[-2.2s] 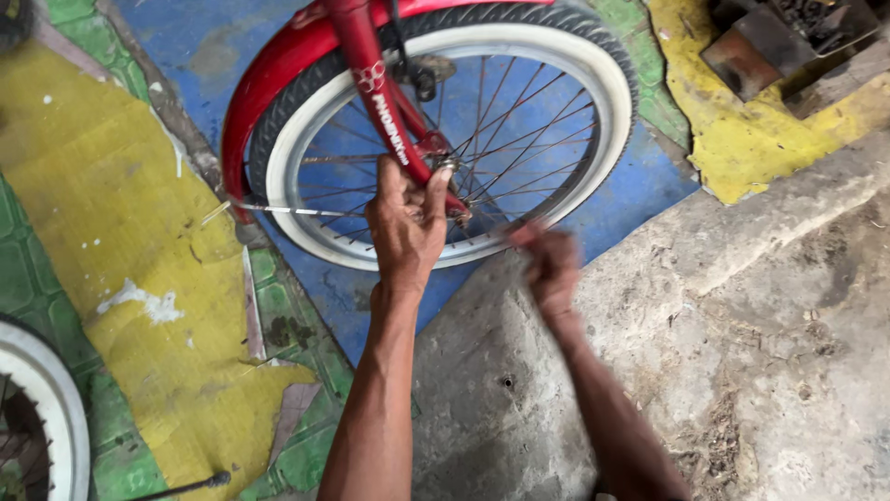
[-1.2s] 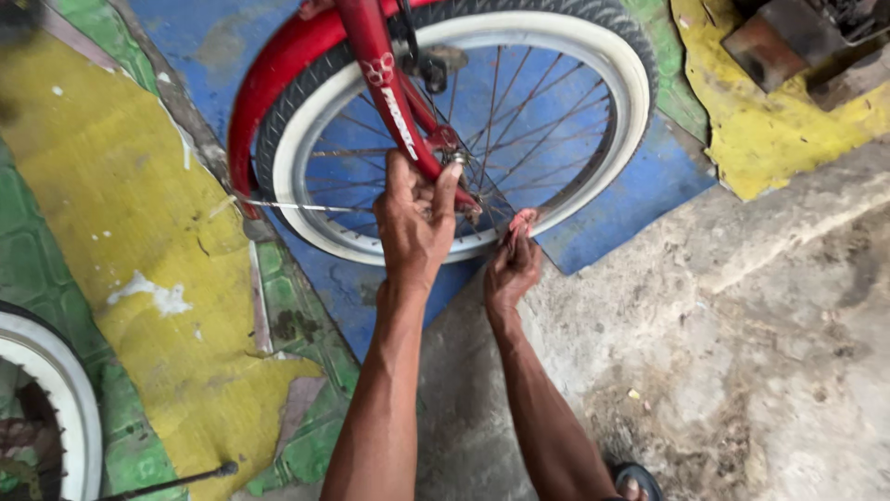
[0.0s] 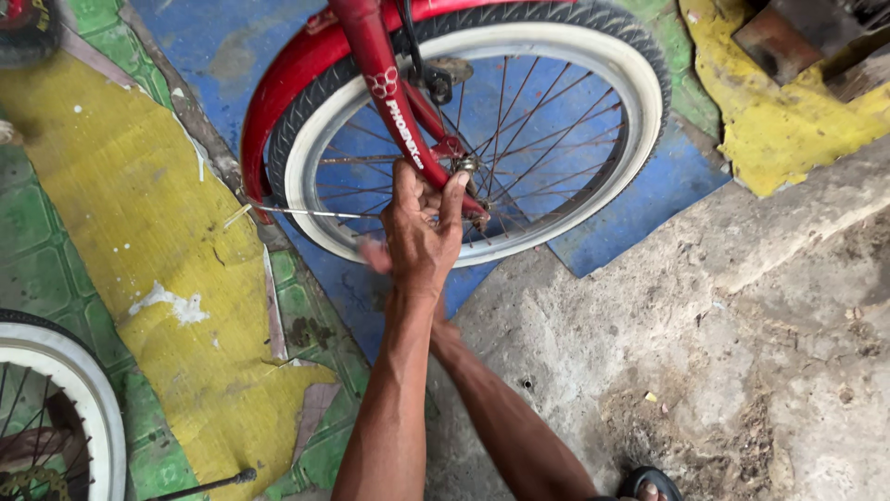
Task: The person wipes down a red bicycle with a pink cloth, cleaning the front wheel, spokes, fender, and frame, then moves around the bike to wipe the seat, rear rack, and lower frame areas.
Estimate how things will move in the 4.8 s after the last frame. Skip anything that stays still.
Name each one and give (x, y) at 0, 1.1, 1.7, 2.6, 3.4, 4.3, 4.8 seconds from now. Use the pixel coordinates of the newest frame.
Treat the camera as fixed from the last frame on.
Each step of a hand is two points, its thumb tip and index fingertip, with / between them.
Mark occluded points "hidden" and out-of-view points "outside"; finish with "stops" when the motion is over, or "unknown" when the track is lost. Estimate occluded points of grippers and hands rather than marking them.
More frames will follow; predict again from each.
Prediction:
pink cloth: (373, 253) (591, 133) (568, 212) (551, 227) (486, 250) (340, 217) (445, 222)
left hand: (463, 178)/(441, 168) (450, 175)/(419, 156) (458, 175)/(435, 153) (459, 175)/(439, 159) (459, 178)/(436, 163) stops
right hand: (391, 274)/(396, 272) (602, 137)/(581, 134) (580, 212)/(572, 202) (546, 238)/(546, 226) (465, 258)/(463, 263) (355, 269)/(357, 259) (458, 272)/(451, 254)

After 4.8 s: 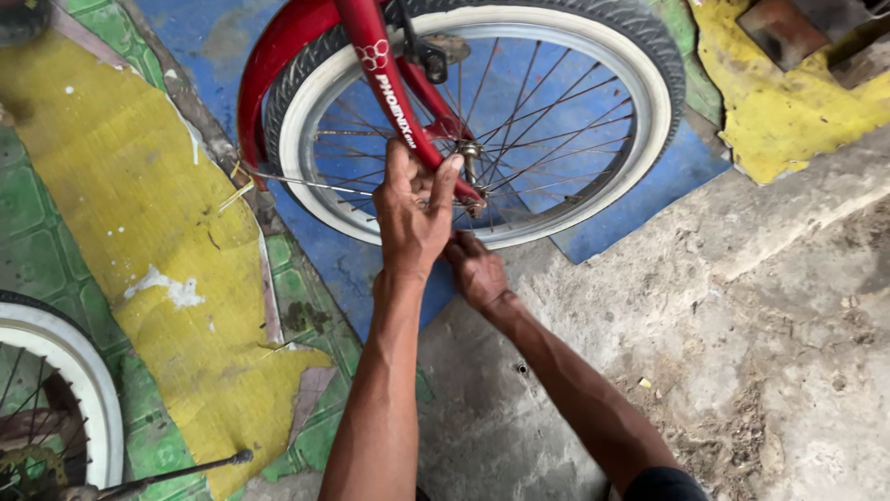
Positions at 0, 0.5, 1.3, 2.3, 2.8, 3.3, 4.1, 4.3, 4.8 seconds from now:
pink cloth: (442, 207) (552, 213) (505, 219) hidden hidden hidden (541, 200) (540, 201) (598, 168)
red bicycle: (406, 86) (400, 79) (392, 68) (395, 68) (399, 73) (397, 70) (380, 43) (372, 33) (384, 48)
right hand: (455, 258)/(447, 240) (583, 215)/(576, 211) (524, 230)/(518, 242) (416, 229)/(422, 225) (422, 223)/(431, 205) (438, 250)/(442, 241) (539, 195)/(548, 204) (550, 182)/(538, 179) (613, 187)/(622, 187)

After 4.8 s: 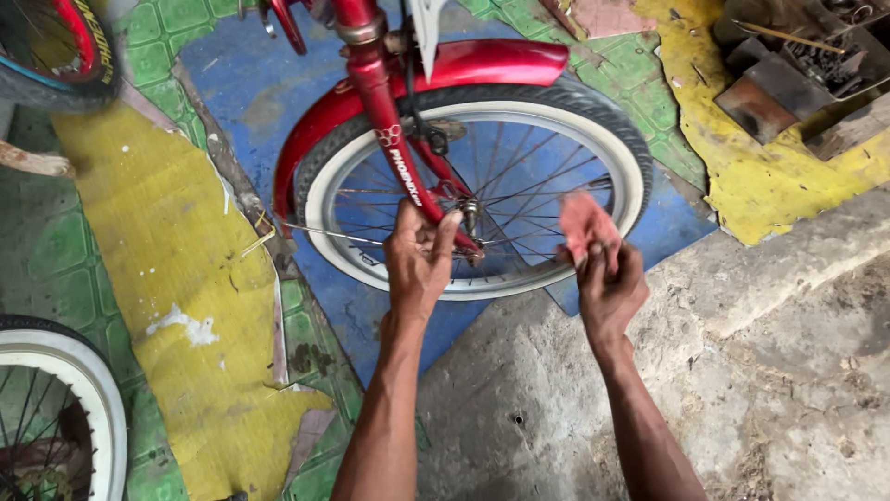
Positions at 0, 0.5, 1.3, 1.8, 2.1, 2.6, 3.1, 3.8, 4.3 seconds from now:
pink cloth: (587, 227) (560, 255) (370, 285) (371, 270) (490, 269) hidden hidden hidden (294, 242)
red bicycle: (396, 125) (400, 130) (408, 122) (413, 107) (414, 86) (444, 62) (437, 58) (445, 68) (444, 68)
left hand: (454, 215)/(443, 204) (461, 215)/(448, 210) (468, 215)/(452, 211) (471, 214)/(454, 209) (463, 217)/(450, 204) (376, 212)/(384, 213) (400, 223)/(383, 209) (397, 226)/(389, 217) (385, 227)/(392, 223)
right hand: (601, 244)/(609, 244) (553, 258)/(557, 263) (356, 267)/(367, 273) (386, 299)/(388, 292) (475, 268)/(483, 273) (326, 132)/(328, 85) (310, 236)/(315, 230) (316, 227)/(319, 226) (334, 244)/(294, 244)

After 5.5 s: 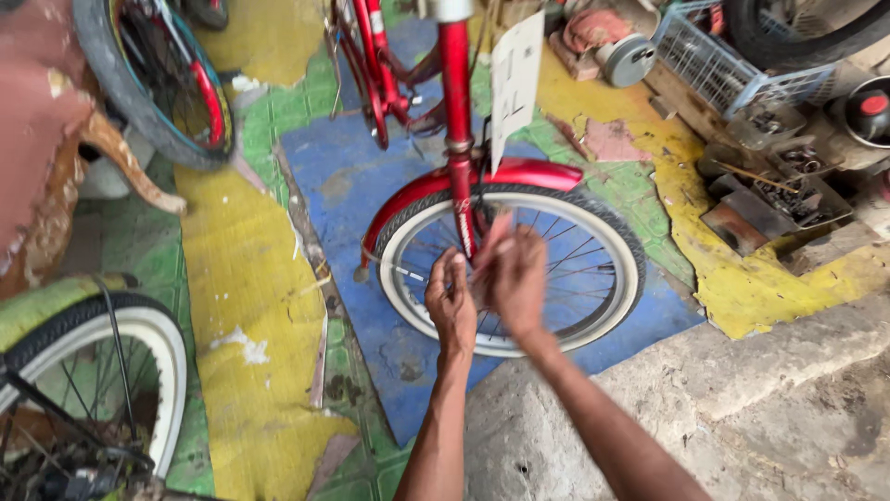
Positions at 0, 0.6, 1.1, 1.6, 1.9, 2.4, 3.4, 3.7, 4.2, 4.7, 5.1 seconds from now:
pink cloth: (494, 244) (477, 277) (451, 240) (404, 73) (441, 115) (428, 91) (448, 213) (451, 215) (469, 267) (418, 213) (439, 210)
red bicycle: (460, 174) (450, 159) (455, 151) (455, 151) (459, 147) (459, 145) (451, 165) (452, 162) stops
left hand: (458, 260)/(458, 253) (474, 266)/(471, 265) (453, 259)/(449, 257) (424, 92)/(431, 81) (461, 137)/(464, 132) (440, 96)/(452, 111) (460, 211)/(458, 217) (473, 219)/(468, 215) (473, 280)/(474, 287) (433, 220)/(429, 206) (436, 203)/(460, 210)
right hand: (510, 242)/(516, 224) (495, 297)/(490, 280) (463, 263)/(462, 230) (550, 209)/(556, 188) (613, 194)/(612, 221) (612, 211)/(616, 257) stops

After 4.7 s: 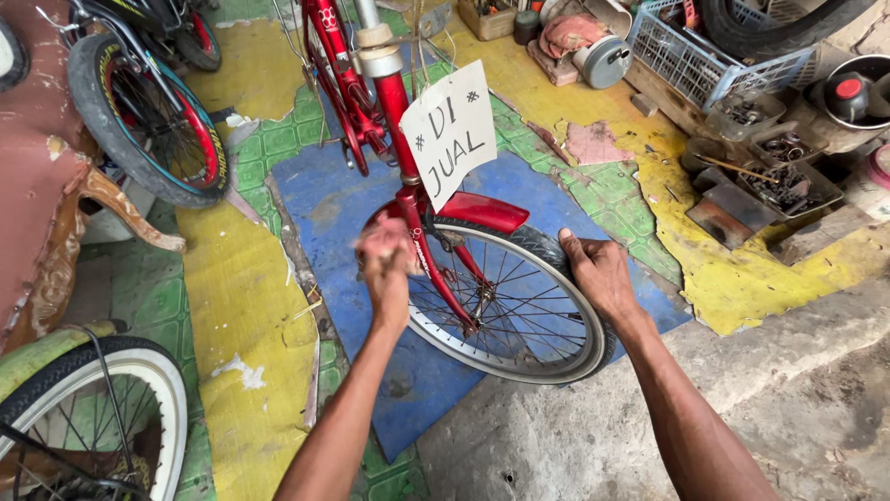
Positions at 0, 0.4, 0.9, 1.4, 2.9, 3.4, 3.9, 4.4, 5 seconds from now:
pink cloth: (385, 239) (403, 236) (424, 283) (441, 307) (477, 261) (623, 297) outside outside outside
red bicycle: (413, 188) (413, 184) (415, 187) (414, 186) (375, 138) stops
left hand: (400, 245)/(396, 232) (398, 230)/(423, 234) (421, 274)/(431, 260) (438, 302)/(446, 298) (475, 258)/(478, 266) (644, 325)/(618, 278) outside/(849, 350) outside outside
right hand: (564, 232)/(577, 273) (568, 230)/(578, 270) (569, 230)/(583, 271) (570, 230)/(583, 271) (546, 253)/(524, 257) (641, 297)/(601, 302) outside outside outside

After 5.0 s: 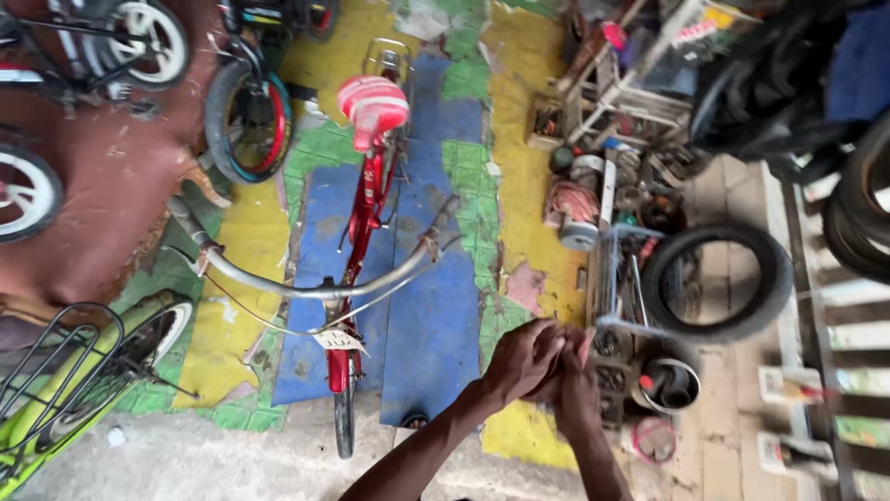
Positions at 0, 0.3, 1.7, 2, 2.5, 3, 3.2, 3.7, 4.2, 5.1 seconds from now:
pink cloth: (559, 359) (561, 302) (418, 113) (369, 124) (351, 82) (391, 54) (386, 60) (394, 74) (411, 150) (425, 226)
red bicycle: (359, 244) (359, 244) (359, 244) (359, 244) (359, 244) (366, 247) (366, 248) (368, 258) (354, 330) (356, 395)
left hand: (561, 339)/(555, 323) (564, 280)/(552, 259) (464, 162)/(444, 156) (428, 168)/(405, 171) (417, 194)/(401, 205) (450, 259)/(461, 279) (444, 253)/(447, 272) (446, 307)/(440, 327) (385, 482)/outside outside
right hand: (570, 351)/(558, 342) (571, 282)/(555, 270) (417, 102)/(410, 100) (373, 128)/(355, 112) (351, 83)/(335, 84) (377, 50)/(373, 46) (365, 69)/(357, 61) (366, 77)/(365, 69) (384, 160)/(383, 162) (400, 231)/(402, 243)

